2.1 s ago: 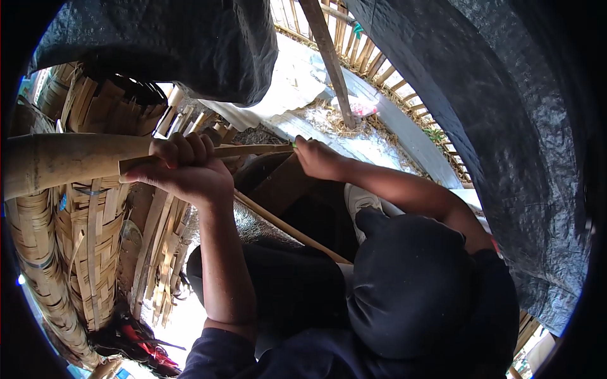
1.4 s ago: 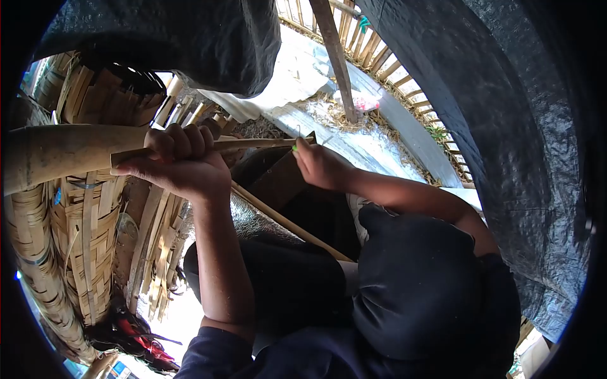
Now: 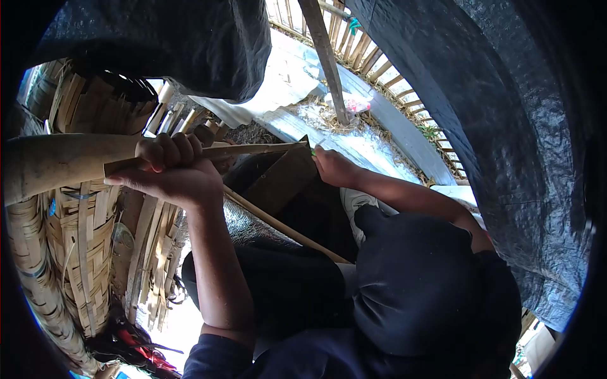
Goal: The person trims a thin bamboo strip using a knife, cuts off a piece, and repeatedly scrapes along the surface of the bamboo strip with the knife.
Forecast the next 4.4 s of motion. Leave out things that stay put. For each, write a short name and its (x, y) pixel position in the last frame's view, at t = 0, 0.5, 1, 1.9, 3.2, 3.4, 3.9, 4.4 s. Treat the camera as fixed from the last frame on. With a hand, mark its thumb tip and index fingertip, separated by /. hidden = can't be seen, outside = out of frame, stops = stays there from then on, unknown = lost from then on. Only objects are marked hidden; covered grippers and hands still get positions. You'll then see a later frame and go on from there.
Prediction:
thin bamboo strip: (228, 151) (241, 155) (232, 144) (243, 148) (225, 152) (229, 149) stops
knife with green handle: (312, 153) (308, 154) (303, 138) (308, 139) (308, 141) (287, 144) (289, 143) (308, 148)
left hand: (110, 188)/(162, 168) (137, 202)/(187, 178) (123, 176)/(172, 152) (126, 198)/(193, 172) (122, 194)/(172, 166) (124, 192)/(177, 163) (119, 193)/(172, 162) (119, 192)/(169, 163)
right hand: (318, 161)/(320, 156) (307, 160)/(310, 158) (308, 145)/(318, 152) (309, 150)/(315, 153) (310, 149)/(314, 151) (292, 154)/(297, 153) (294, 154)/(300, 156) (305, 161)/(310, 159)

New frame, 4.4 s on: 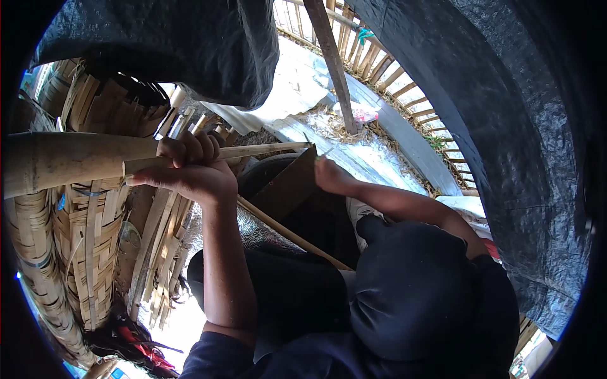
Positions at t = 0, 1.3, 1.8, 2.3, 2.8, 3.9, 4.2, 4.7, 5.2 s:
knife with green handle: (315, 155) (316, 157) (310, 156) (303, 157) hidden (304, 151) (289, 144) (284, 141) (274, 148)
left hand: (132, 186)/(180, 162) (129, 185)/(177, 162) (131, 188)/(177, 164) (130, 183)/(178, 162) (129, 182)/(174, 162) (131, 180)/(179, 160) (135, 183)/(185, 162) (144, 186)/(197, 162) (136, 184)/(181, 161)
right hand: (312, 168)/(317, 166) (313, 164)/(318, 163) (316, 162)/(321, 162) (308, 170)/(312, 168) (320, 161)/(325, 161) (311, 158)/(316, 161) (293, 150)/(301, 157) (292, 150)/(302, 163) (278, 158)/(285, 162)

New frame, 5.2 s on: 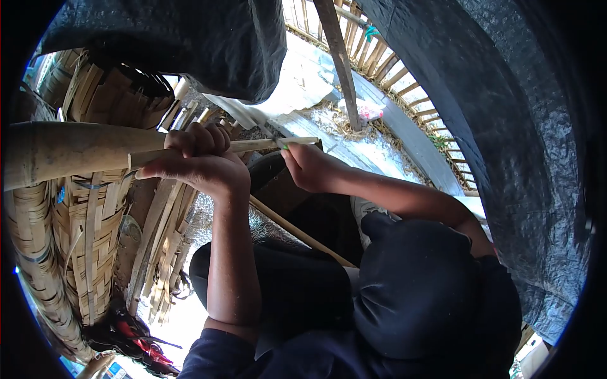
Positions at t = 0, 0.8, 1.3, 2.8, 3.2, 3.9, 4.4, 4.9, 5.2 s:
thin bamboo strip: (243, 146) (258, 143) (248, 146) (249, 141) (263, 141) (251, 144) (248, 154) (238, 157) (230, 157)
knife with green handle: (283, 144) (297, 142) (296, 150) (289, 140) (309, 124) (315, 115) (312, 119) (276, 150) (304, 157)
left hand: (142, 178)/(190, 155) (157, 177)/(210, 154) (147, 179)/(198, 155) (143, 173)/(195, 149) (182, 138)/(225, 136) (140, 159)/(201, 133) (118, 155)/(185, 176) (122, 175)/(173, 173) (119, 170)/(166, 168)
right hand: (286, 153)/(293, 158) (302, 152)/(307, 157) (299, 156)/(305, 157) (292, 146)/(301, 154) (313, 129)/(315, 140) (321, 118)/(321, 129) (319, 122)/(319, 135) (285, 159)/(294, 168) (302, 164)/(309, 166)

